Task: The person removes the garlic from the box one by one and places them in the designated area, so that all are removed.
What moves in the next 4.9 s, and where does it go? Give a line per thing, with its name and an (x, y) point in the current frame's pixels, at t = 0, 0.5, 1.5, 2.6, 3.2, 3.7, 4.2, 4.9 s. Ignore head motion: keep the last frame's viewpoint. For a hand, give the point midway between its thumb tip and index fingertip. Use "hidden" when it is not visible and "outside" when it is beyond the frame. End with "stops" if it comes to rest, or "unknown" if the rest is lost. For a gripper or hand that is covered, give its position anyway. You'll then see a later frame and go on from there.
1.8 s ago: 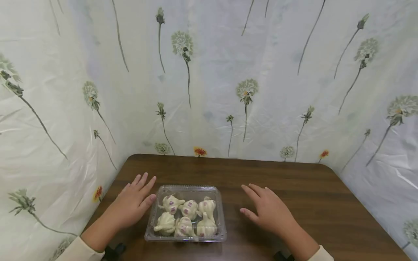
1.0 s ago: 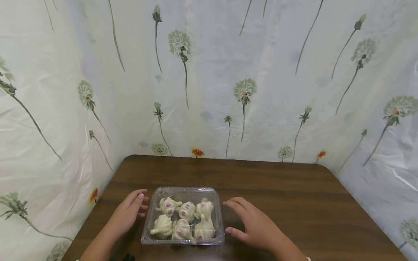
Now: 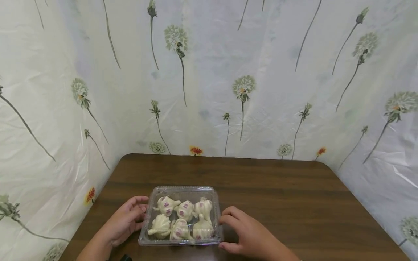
clear plastic box's hinged lid: (181, 215) (181, 215) (181, 214) (181, 214) (180, 210) (181, 201) (181, 190) (183, 176)
right hand: (226, 230) (225, 232) (227, 235) (227, 232) (226, 229) (228, 215) (229, 198) (226, 183)

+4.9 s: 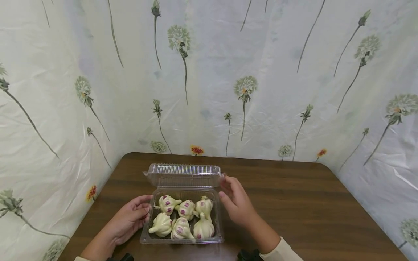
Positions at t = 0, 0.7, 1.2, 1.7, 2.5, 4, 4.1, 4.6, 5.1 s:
clear plastic box's hinged lid: (185, 175) (187, 166) (188, 164) (187, 175) stops
right hand: (227, 183) (226, 178) (226, 178) (225, 182) (224, 187) (209, 215) (208, 216) (208, 221) (208, 220)

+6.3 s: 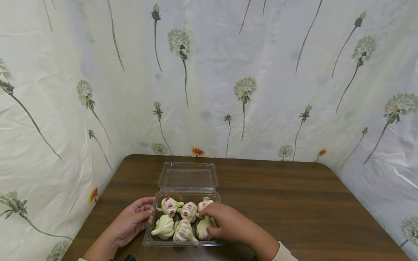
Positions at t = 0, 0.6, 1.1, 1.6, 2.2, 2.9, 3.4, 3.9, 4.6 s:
white garlic bulb with purple marks: (205, 229) (204, 230) (205, 229) (206, 221) (209, 214) (220, 205) (234, 197) (247, 196) (262, 195)
right hand: (212, 220) (211, 219) (212, 217) (214, 209) (220, 202) (232, 193) (246, 187) (258, 186) (274, 185)

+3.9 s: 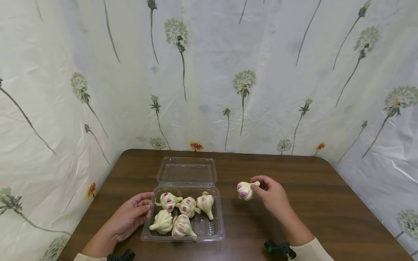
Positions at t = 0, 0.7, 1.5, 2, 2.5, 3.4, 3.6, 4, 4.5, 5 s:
white garlic bulb with purple marks: (246, 191) (261, 190) (265, 192) (265, 189) (266, 190) (272, 193) stops
right hand: (257, 181) (273, 180) (277, 183) (278, 183) (279, 183) (281, 182) (282, 180) (279, 179) (268, 182) (254, 187)

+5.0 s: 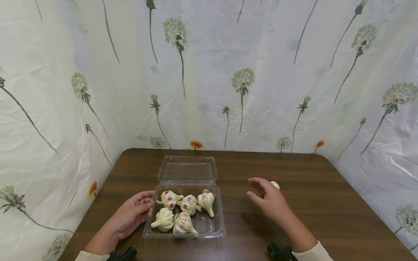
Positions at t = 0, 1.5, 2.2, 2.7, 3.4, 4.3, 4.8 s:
right hand: (254, 184) (222, 189) (216, 192) (214, 193) (212, 195) stops

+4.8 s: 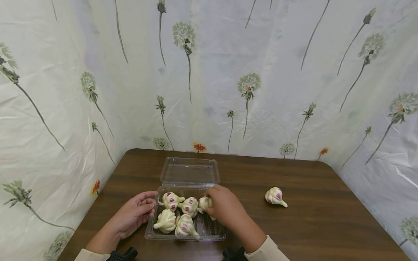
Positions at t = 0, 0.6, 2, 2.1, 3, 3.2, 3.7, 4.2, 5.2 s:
white garlic bulb with purple marks: (206, 204) (205, 202) (220, 189) (223, 189) (247, 188) (251, 188) (265, 186) (277, 185) (293, 186)
right hand: (214, 201) (214, 197) (231, 186) (233, 186) (256, 185) (261, 184) (274, 183) (286, 182) (302, 185)

